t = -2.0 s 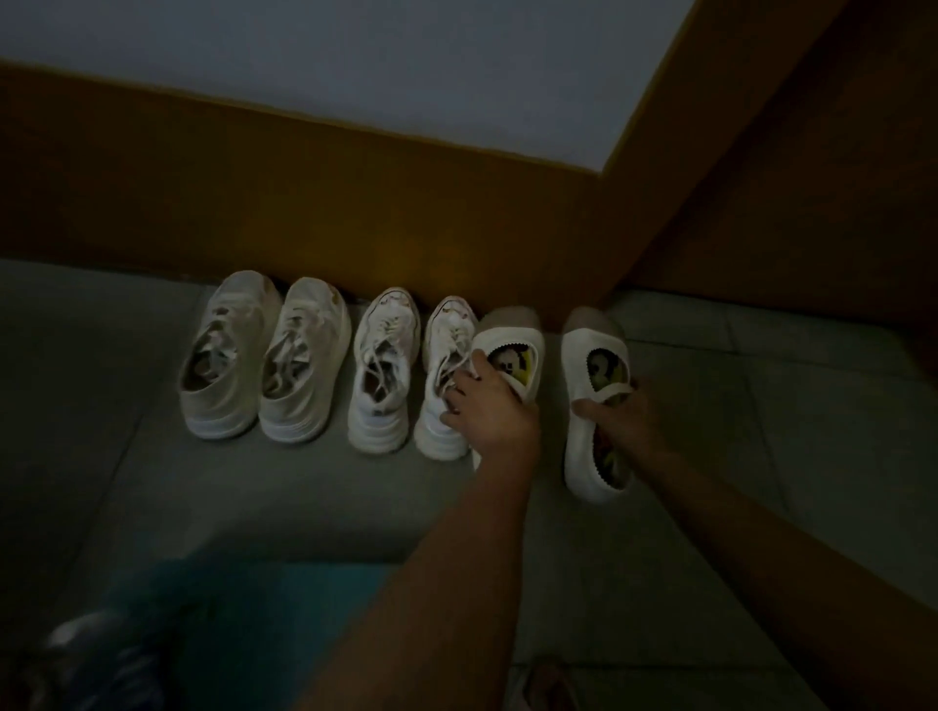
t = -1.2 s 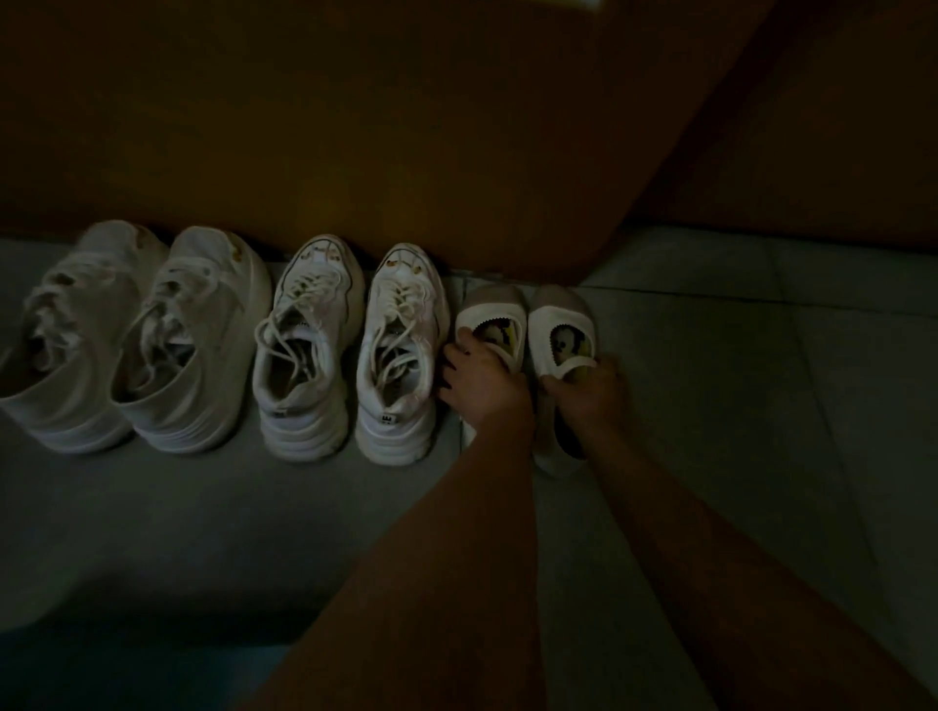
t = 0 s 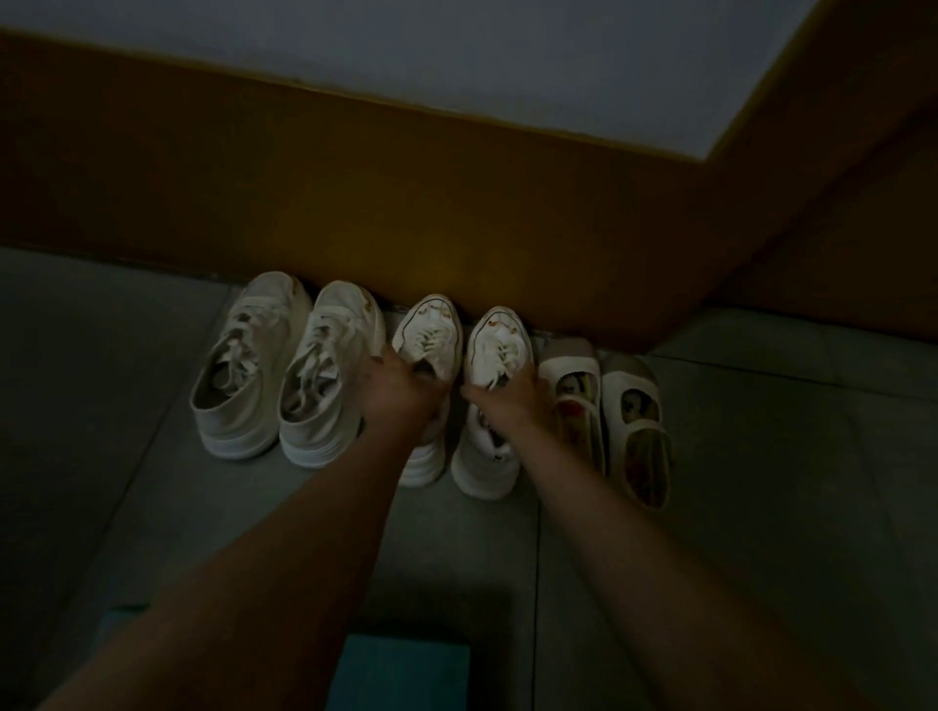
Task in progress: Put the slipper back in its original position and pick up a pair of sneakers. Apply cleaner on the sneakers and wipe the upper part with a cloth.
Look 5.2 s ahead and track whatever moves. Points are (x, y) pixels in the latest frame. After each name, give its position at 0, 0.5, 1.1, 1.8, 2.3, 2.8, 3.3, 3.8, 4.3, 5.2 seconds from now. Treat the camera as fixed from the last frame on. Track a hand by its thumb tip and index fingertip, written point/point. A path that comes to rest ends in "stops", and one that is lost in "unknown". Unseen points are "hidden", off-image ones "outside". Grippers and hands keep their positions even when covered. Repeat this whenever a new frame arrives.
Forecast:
white sneaker with dark piping: (425, 384) (422, 385) (356, 441) outside outside outside stops
white sneaker with dark piping: (494, 400) (496, 402) (480, 474) outside outside outside stops
small clear spray bottle: hidden hidden outside outside outside outside (105, 694) (202, 650) (460, 667) (439, 671)
left hand: (449, 378)/(387, 347) (447, 368)/(409, 360) (363, 453)/(320, 405) outside outside outside outside (97, 695)/outside (104, 690)/(98, 696) (100, 698)/outside
right hand: (460, 383)/(527, 359) (472, 386)/(526, 369) (445, 487)/(519, 434) outside outside outside/(140, 646) (72, 710)/(100, 654) (218, 605)/(190, 571) (418, 581)/(419, 627) (381, 606)/(418, 673)

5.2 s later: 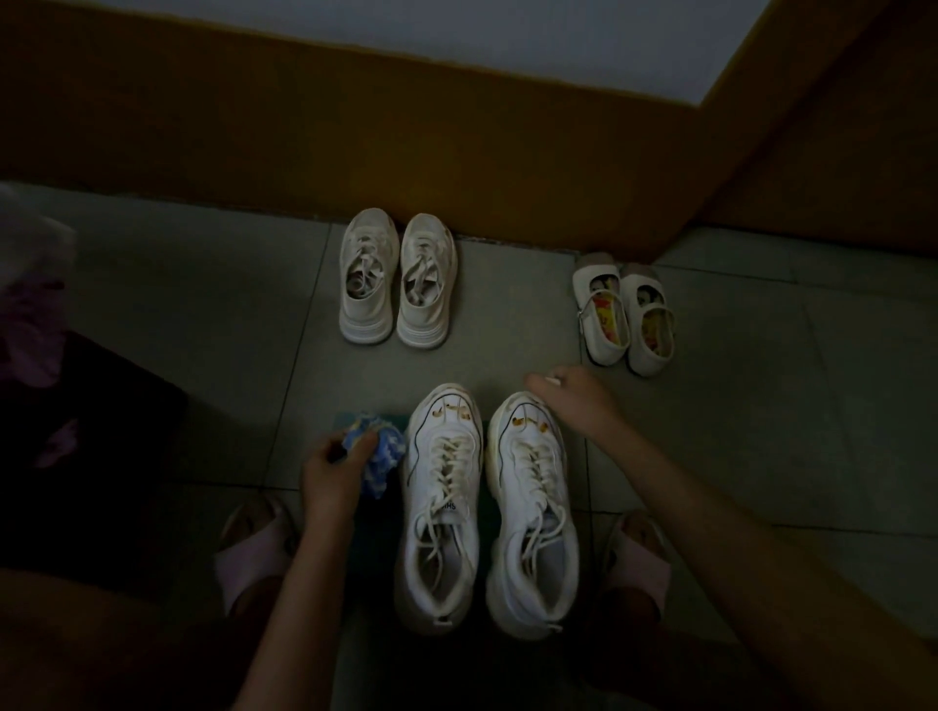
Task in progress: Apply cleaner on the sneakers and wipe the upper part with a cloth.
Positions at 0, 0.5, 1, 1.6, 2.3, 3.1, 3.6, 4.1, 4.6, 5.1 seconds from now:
small clear spray bottle: (564, 396) (579, 391) (545, 375) (461, 386) (517, 381) (364, 432) stops
blue and white cloth: (374, 450) (371, 452) (370, 454) (367, 452) (362, 456) (283, 435) (297, 411) (509, 377) (585, 385) (546, 417)
left hand: (370, 435)/(367, 445) (366, 435)/(362, 448) (365, 437)/(362, 445) (363, 437)/(359, 439) (358, 437)/(354, 438) (272, 419)/(258, 418) (288, 393)/(278, 390) (492, 349)/(499, 357) (560, 442)/(520, 410) (558, 477)/(498, 442)
right hand: (524, 375)/(551, 401) (545, 368)/(561, 395) (506, 354)/(525, 382) (417, 377)/(445, 390) (480, 367)/(495, 388) (349, 443)/(361, 431) (376, 426)/(364, 378) (501, 375)/(505, 337) (580, 375)/(581, 357) (528, 430)/(534, 406)

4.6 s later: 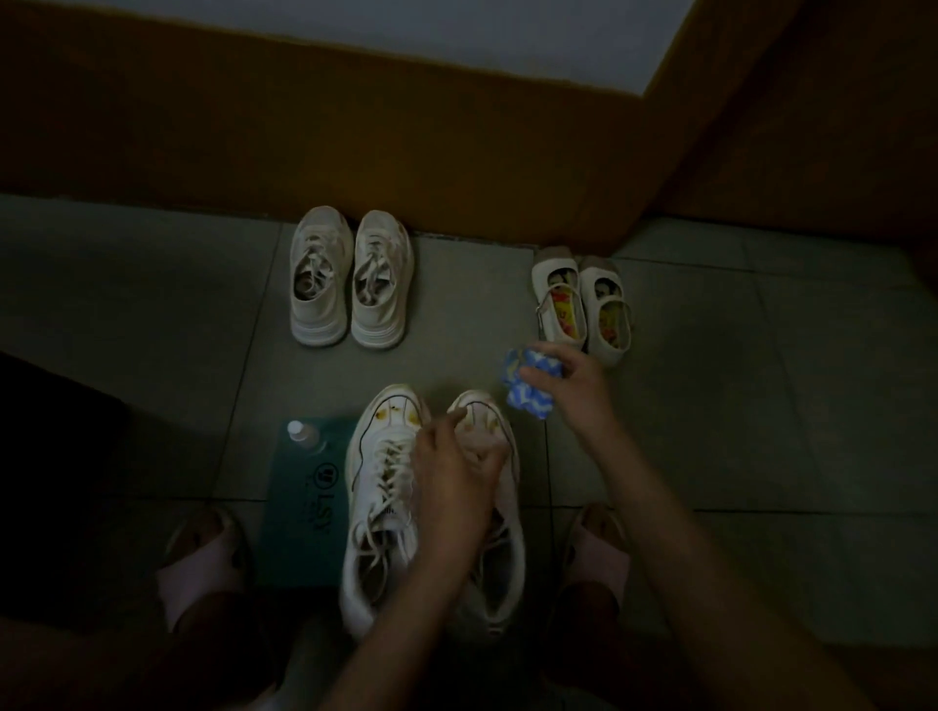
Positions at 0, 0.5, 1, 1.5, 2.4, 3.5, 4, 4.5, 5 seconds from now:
blue and white cloth: (531, 381) (495, 415) (502, 390) (470, 401) (534, 475) (480, 391) (460, 401) (521, 413) (479, 425)
left hand: (502, 441)/(464, 410) (505, 476)/(446, 442) (502, 481)/(441, 440) (497, 478)/(438, 438) (497, 482)/(442, 441) (497, 480)/(440, 442) (489, 473)/(443, 436) (495, 478)/(455, 439) (499, 480)/(456, 443)
right hand: (525, 371)/(528, 353) (478, 429)/(484, 404) (489, 377)/(498, 371) (465, 392)/(475, 392) (526, 460)/(516, 459) (470, 382)/(468, 374) (451, 394)/(456, 400) (517, 400)/(516, 404) (465, 425)/(462, 416)

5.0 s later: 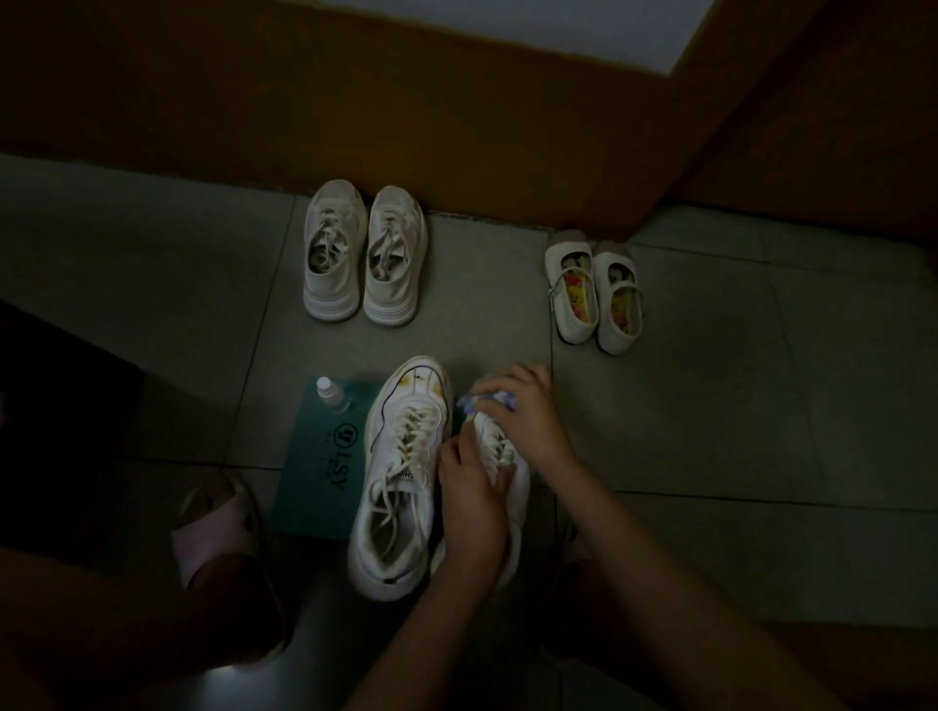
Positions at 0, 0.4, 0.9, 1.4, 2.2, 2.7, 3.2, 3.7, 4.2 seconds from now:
blue and white cloth: (490, 402) (537, 392) (545, 406) (526, 419) (519, 404) (489, 403) (517, 381) (536, 446) (504, 374)
right hand: (476, 401)/(473, 393) (528, 379)/(532, 375) (535, 397)/(537, 385) (522, 425)/(520, 419) (518, 410)/(514, 404) (477, 404)/(476, 396) (514, 367)/(512, 374) (541, 438)/(531, 444) (512, 362)/(504, 351)

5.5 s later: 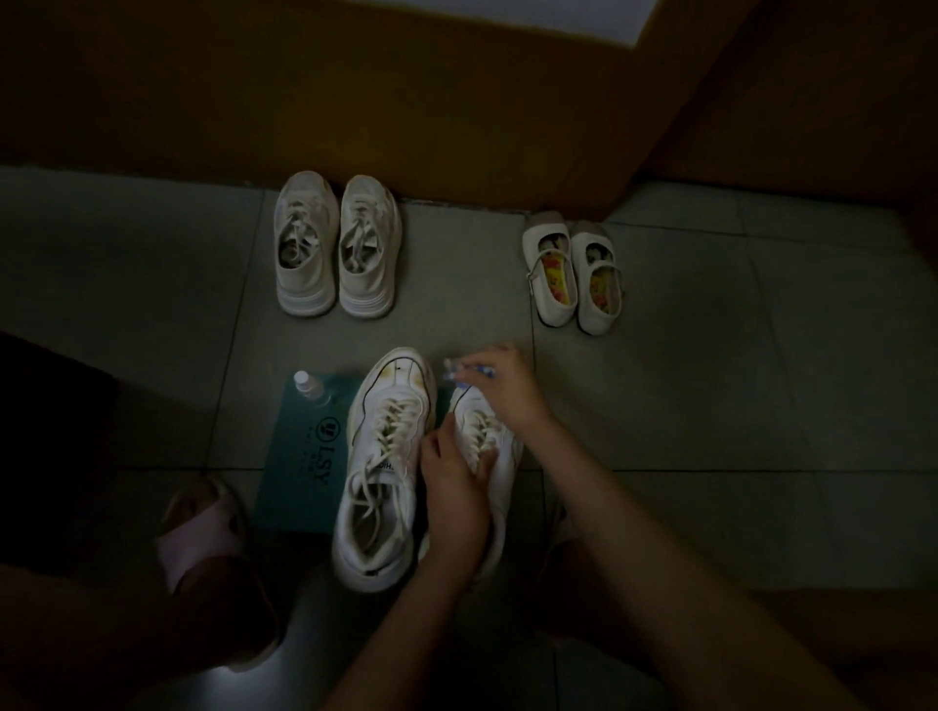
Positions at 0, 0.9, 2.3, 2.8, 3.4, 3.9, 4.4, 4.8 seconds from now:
white sneaker with dark piping: (478, 471) (479, 469) (485, 471) (484, 477) (485, 477) (485, 478) (486, 488) (487, 511)
blue and white cloth: (466, 371) (523, 430) (514, 479) (517, 450) (539, 416) (508, 494) (506, 585) (551, 474)
left hand: (488, 442)/(447, 407) (487, 442)/(448, 409) (490, 441)/(448, 412) (512, 472)/(452, 422) (484, 471)/(455, 428) (481, 467)/(453, 429) (481, 469)/(453, 432) (483, 418)/(482, 402)
right hand: (459, 375)/(456, 376) (519, 431)/(514, 428) (510, 482)/(504, 481) (522, 452)/(520, 439) (540, 412)/(535, 411) (507, 502)/(501, 494) (492, 572)/(497, 597) (556, 463)/(565, 455)

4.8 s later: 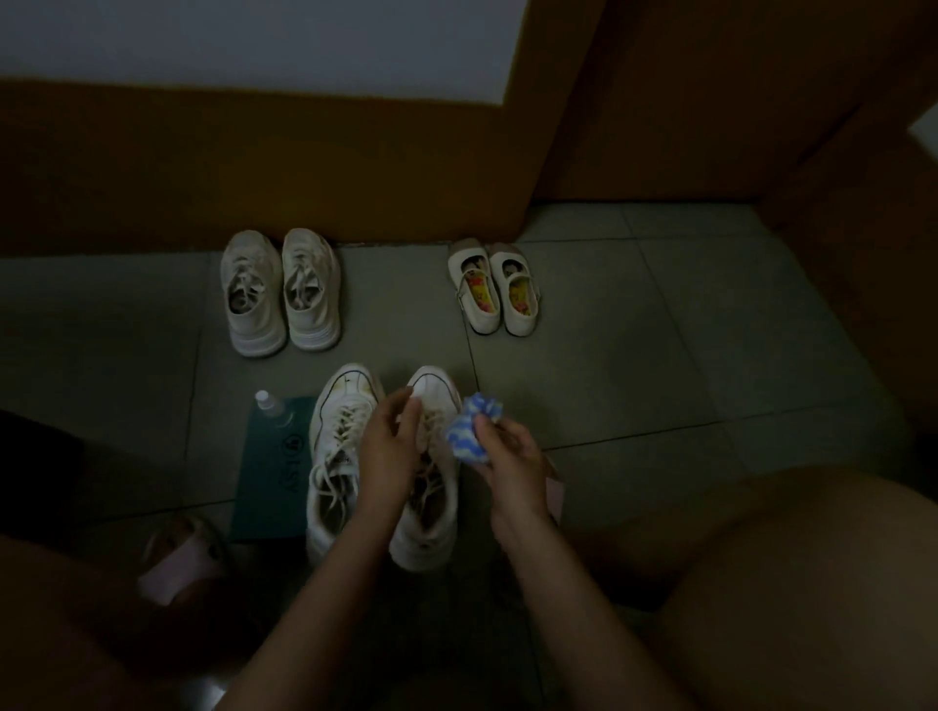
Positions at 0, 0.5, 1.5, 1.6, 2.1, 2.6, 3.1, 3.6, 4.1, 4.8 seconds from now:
white sneaker with dark piping: (428, 468) (422, 467) (438, 464) (437, 465) (444, 458) stops
blue and white cloth: (473, 430) (363, 402) (434, 375) (430, 377) (424, 426) (437, 365) (437, 402) (433, 442) (432, 476) (422, 519)
left hand: (415, 397)/(415, 387) (362, 371)/(365, 390) (440, 375)/(440, 370) (436, 379)/(435, 378) (428, 426)/(426, 425) (440, 360)/(440, 358) (443, 400)/(445, 392) (437, 442)/(430, 436) (434, 476)/(433, 471) (432, 526)/(432, 512)
right hand: (476, 419)/(483, 414) (398, 424)/(449, 399) (441, 465)/(461, 422) (441, 464)/(461, 422) (449, 464)/(464, 422) (450, 462)/(463, 427) (451, 463)/(463, 426) (452, 462)/(464, 432) (457, 458)/(467, 432) (459, 460)/(469, 435)

